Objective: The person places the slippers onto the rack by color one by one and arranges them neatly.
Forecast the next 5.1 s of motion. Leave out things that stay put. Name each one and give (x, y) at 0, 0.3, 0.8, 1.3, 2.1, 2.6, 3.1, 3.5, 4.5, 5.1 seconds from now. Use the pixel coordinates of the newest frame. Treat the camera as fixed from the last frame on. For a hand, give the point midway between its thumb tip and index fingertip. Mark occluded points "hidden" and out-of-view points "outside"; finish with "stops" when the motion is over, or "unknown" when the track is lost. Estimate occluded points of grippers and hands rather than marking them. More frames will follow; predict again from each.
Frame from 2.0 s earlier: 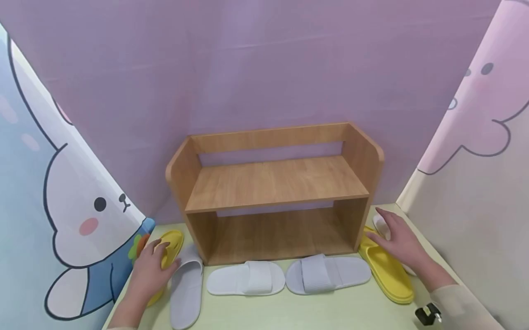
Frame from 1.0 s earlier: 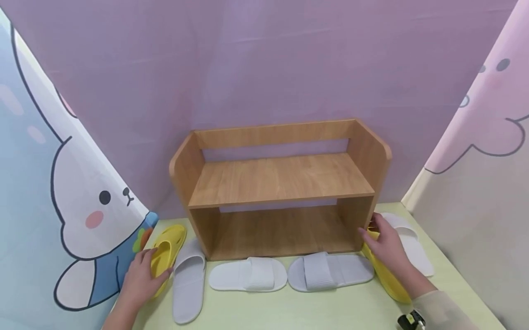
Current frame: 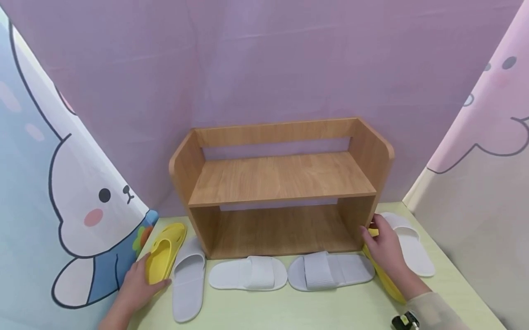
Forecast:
yellow slipper: (164, 255) (165, 254) (164, 250) (164, 242) (162, 230) (158, 220) (150, 211) (146, 201) (139, 176) (150, 172)
left hand: (158, 267) (156, 268) (154, 264) (153, 255) (151, 245) (147, 238) (140, 231) (136, 221) (127, 199) (135, 197)

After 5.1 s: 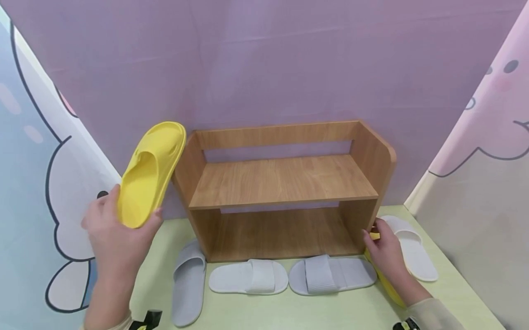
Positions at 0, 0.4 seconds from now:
yellow slipper: (150, 174) (170, 172)
left hand: (136, 199) (155, 194)

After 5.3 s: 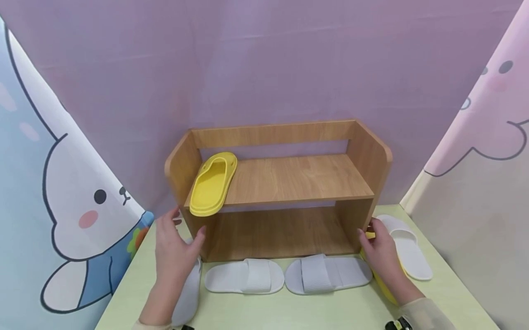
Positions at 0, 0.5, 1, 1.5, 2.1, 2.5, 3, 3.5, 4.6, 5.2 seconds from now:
yellow slipper: (375, 271) (375, 271) (375, 271) (375, 271) (375, 271) (375, 271) (375, 271) (375, 271) (377, 257) (376, 253)
left hand: (188, 219) (188, 222) (192, 226) stops
right hand: (361, 226) (361, 225) (361, 226) (361, 226) (360, 229) (363, 233) (377, 245) (386, 257) (387, 270) (389, 265)

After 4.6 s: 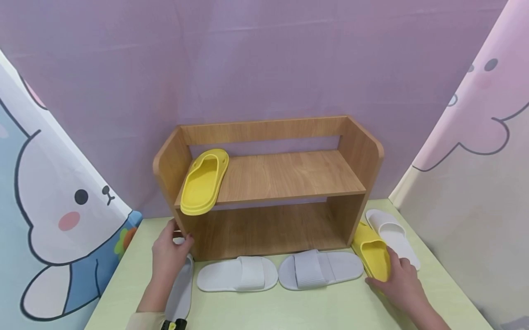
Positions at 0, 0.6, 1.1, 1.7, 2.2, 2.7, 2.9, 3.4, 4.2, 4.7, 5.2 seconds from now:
yellow slipper: (372, 253) (372, 249) (376, 241) (378, 228) (384, 215) (387, 201) (389, 198) (403, 182) (409, 174) (386, 176) (346, 180)
right hand: (377, 263) (380, 259) (385, 253) (381, 241) (387, 229) (388, 215) (389, 212) (401, 202) (412, 202) (398, 203) (368, 205)

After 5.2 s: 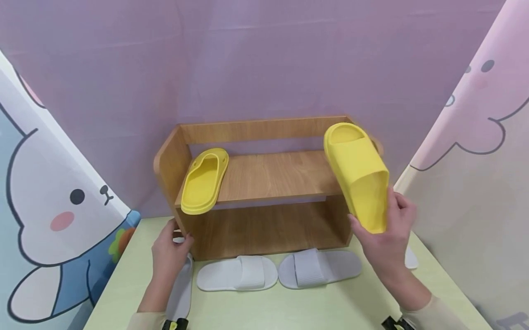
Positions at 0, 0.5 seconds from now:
yellow slipper: (358, 177) (312, 178)
right hand: (368, 203) (326, 199)

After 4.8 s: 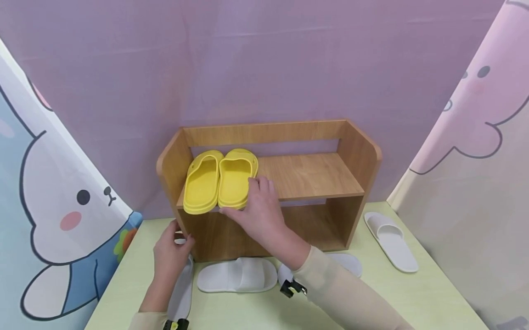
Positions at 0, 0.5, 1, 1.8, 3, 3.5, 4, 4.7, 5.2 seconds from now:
right hand: (231, 198) (232, 198) (261, 203) (310, 241) (338, 262) (335, 269) (333, 269) (338, 271) (344, 265)

